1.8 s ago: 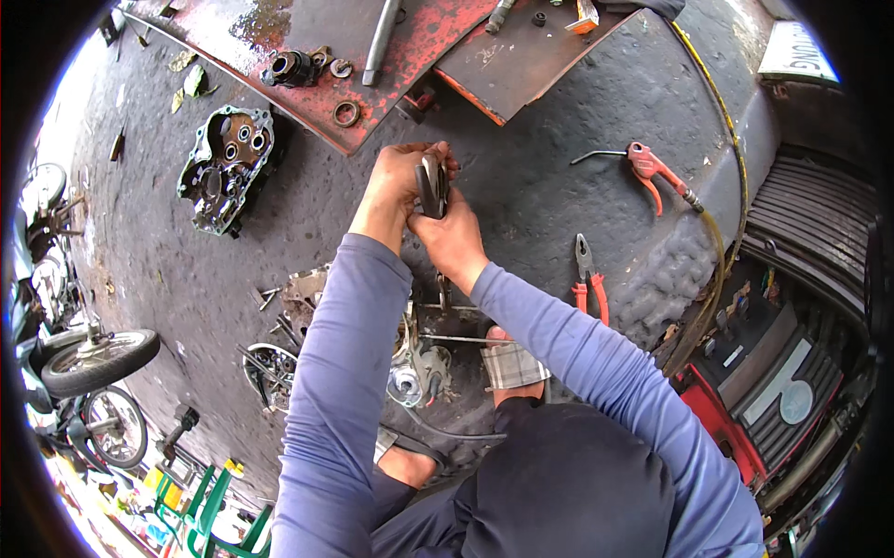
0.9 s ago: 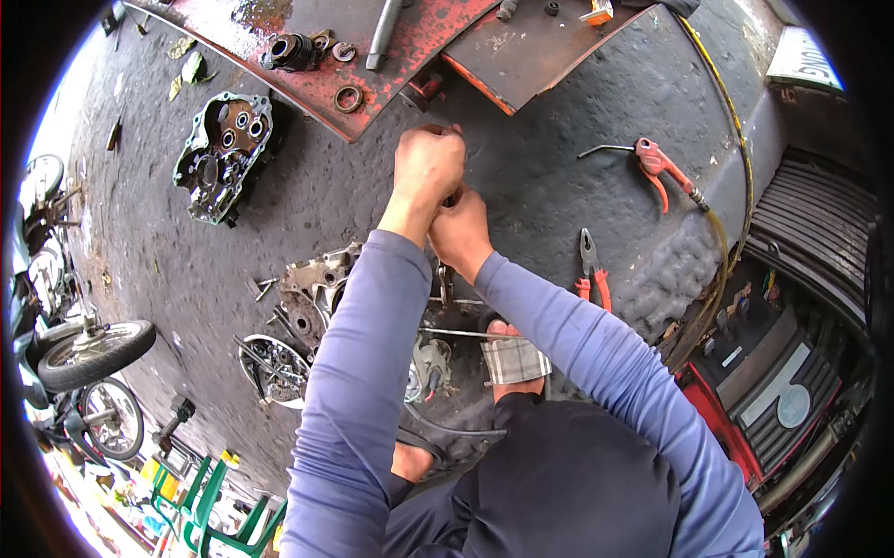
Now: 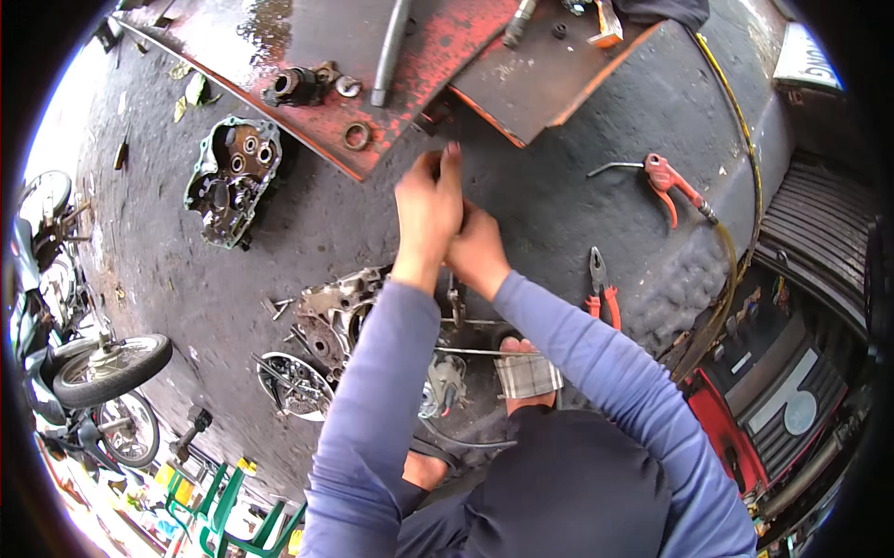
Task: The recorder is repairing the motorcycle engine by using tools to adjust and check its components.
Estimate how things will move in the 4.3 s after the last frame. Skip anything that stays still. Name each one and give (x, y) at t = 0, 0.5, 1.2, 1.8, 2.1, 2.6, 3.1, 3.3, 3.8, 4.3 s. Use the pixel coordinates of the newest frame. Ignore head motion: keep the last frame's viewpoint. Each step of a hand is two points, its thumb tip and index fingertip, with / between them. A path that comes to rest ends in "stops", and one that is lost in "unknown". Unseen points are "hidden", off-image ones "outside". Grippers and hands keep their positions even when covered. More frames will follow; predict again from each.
metal locking pliers: (455, 290) (480, 237) (499, 216) (485, 219) (493, 240) (469, 262) (485, 250) (462, 285) (492, 252) (459, 291)
left hand: (455, 150)/(445, 166) (445, 309)/(415, 263) (427, 297)/(404, 255) (422, 293)/(402, 249) (422, 296)/(402, 251) stops
right hand: (430, 218)/(442, 202) (455, 145)/(458, 163) (483, 141)/(494, 152) (471, 142)/(470, 159) (473, 141)/(479, 168) (456, 153)/(471, 179) (467, 154)/(481, 172) (454, 180)/(467, 202) (473, 151)/(484, 171) (460, 188)/(471, 216)

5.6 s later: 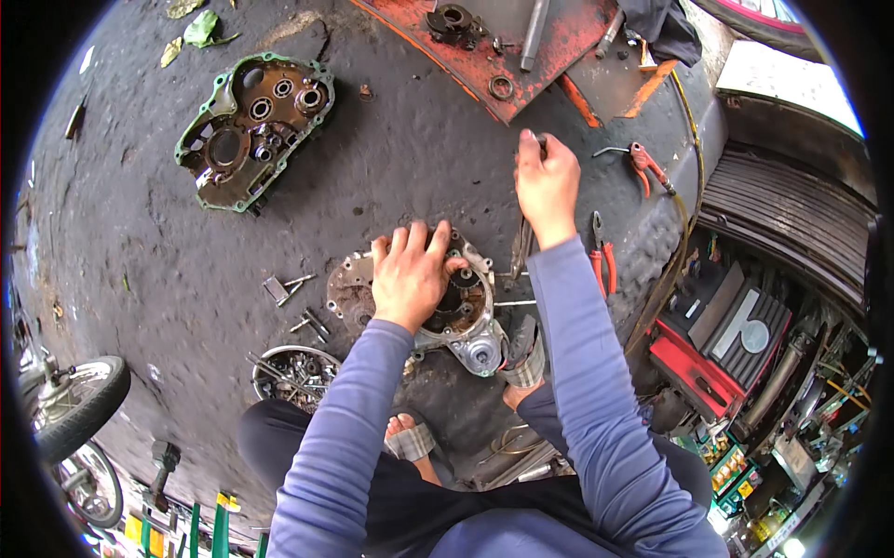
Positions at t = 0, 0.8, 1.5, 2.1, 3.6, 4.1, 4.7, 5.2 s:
metal locking pliers: (525, 230) (531, 222) (528, 224) (536, 234) (541, 238) (541, 238) (553, 216) (554, 206)
left hand: (466, 262)/(446, 223) (471, 258)/(451, 219) (474, 258)/(453, 218) (467, 253)/(448, 215) (410, 236)/(379, 225) (392, 243)/(359, 245) (479, 137)/(472, 144) (496, 152)/(485, 153)
right hand: (524, 132)/(525, 157) (526, 131)/(527, 157) (536, 129)/(533, 160) (528, 128)/(527, 151) (604, 267)/(610, 257) (566, 229)/(563, 227) (559, 239)/(560, 238) (580, 249)/(578, 247)

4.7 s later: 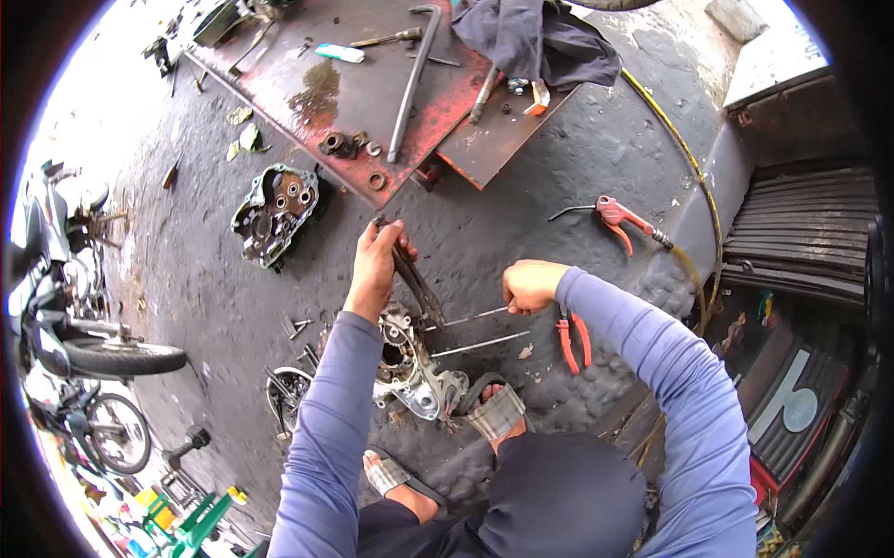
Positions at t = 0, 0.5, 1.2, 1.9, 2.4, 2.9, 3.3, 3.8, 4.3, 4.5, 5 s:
metal locking pliers: (411, 275) (403, 266) (396, 265) (394, 269) (393, 280) (394, 268) (392, 262) (400, 259) (399, 261) (398, 265) (387, 272)
left hand: (397, 220)/(397, 226) (404, 230)/(398, 232) (398, 244)/(390, 245) (397, 250)/(389, 255) (394, 262)/(386, 268) (398, 246)/(391, 251) (400, 235)/(395, 238) (405, 226)/(403, 229) (404, 229)/(399, 229) (401, 236)/(395, 238) (389, 241)/(381, 240)
right hand: (513, 307)/(518, 307) (528, 316)/(529, 314) (516, 330)/(531, 326) (464, 330)/(481, 338) (463, 331)/(483, 339) (466, 332)/(490, 332) (468, 335)/(488, 332) (467, 334)/(484, 332) (465, 331)/(485, 335) (466, 331)/(484, 335) (395, 252)/(402, 265)

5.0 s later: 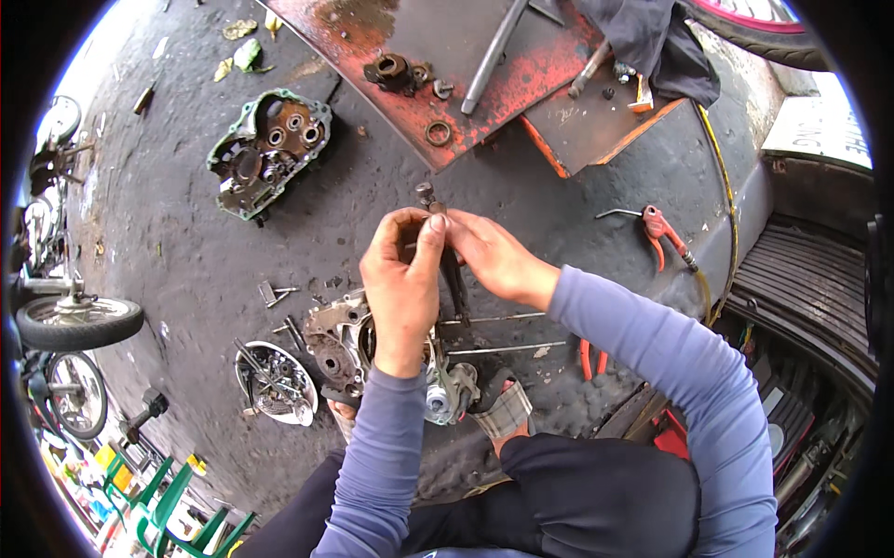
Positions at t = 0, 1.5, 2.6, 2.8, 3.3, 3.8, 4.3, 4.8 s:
metal locking pliers: (448, 265) (449, 299) (510, 235) (511, 236) (513, 248) (516, 261) (503, 269) (502, 256)
left hand: (439, 217)/(425, 212) (424, 270)/(443, 265) (531, 221)/(526, 225) (529, 220)/(524, 228) (519, 218)/(518, 249) (534, 283)/(508, 280) (540, 302)/(503, 238) (519, 294)/(502, 243)
right hand: (437, 229)/(435, 242) (361, 237)/(417, 242) (481, 188)/(508, 193) (480, 187)/(509, 192) (473, 192)/(494, 196) (491, 193)/(505, 197) (484, 168)/(498, 180) (577, 268)/(523, 186)

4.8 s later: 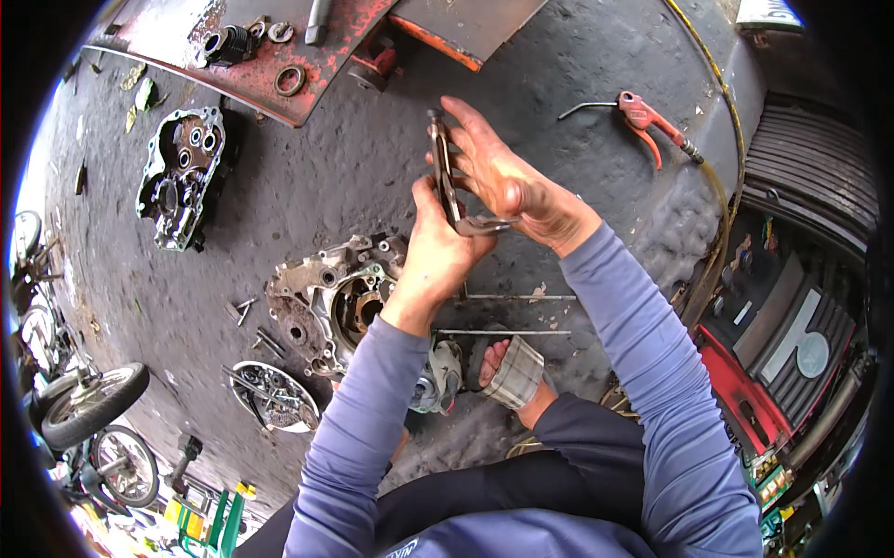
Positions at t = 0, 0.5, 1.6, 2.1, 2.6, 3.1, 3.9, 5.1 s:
metal locking pliers: (450, 195) (434, 182) (462, 204) (445, 187) (449, 204) (443, 199) (422, 177) (422, 199)
left hand: (484, 235)/(448, 180) (463, 208)/(434, 161) (487, 232)/(454, 186) (462, 233)/(467, 208) (464, 235)/(448, 189) (461, 210)/(441, 182) (445, 203)/(442, 190) (450, 195)/(442, 181)
right hand: (520, 185)/(445, 104) (467, 289)/(479, 287) (483, 278)/(488, 136) (395, 234)/(466, 99) (419, 156)/(442, 116) (406, 130)/(412, 133) (426, 83)/(414, 124) (373, 110)/(408, 121)

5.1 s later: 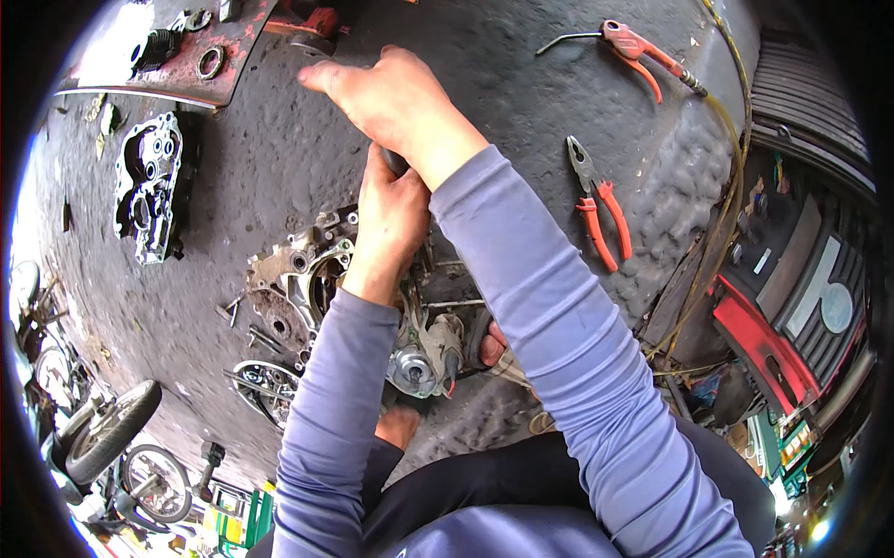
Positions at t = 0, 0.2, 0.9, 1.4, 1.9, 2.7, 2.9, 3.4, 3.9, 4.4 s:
metal locking pliers: (395, 160) (399, 159) (409, 153) hidden hidden hidden (415, 128) (415, 131) (400, 135) (404, 132)
left hand: (428, 153)/(419, 140) (432, 148)/(417, 134) (451, 148)/(418, 143) (457, 150)/(420, 138) (451, 140)/(429, 142) (433, 131)/(432, 136) (440, 134)/(431, 140) (432, 144)/(433, 148) (422, 152)/(432, 144) (429, 140)/(425, 142)
right hand: (321, 72)/(369, 80) (351, 72)/(372, 86) (370, 89)/(361, 89) (367, 92)/(361, 100) (383, 78)/(388, 90) (378, 73)/(397, 80) (391, 51)/(395, 82) (401, 75)/(395, 78) (396, 57)/(387, 77) (337, 37)/(377, 65)

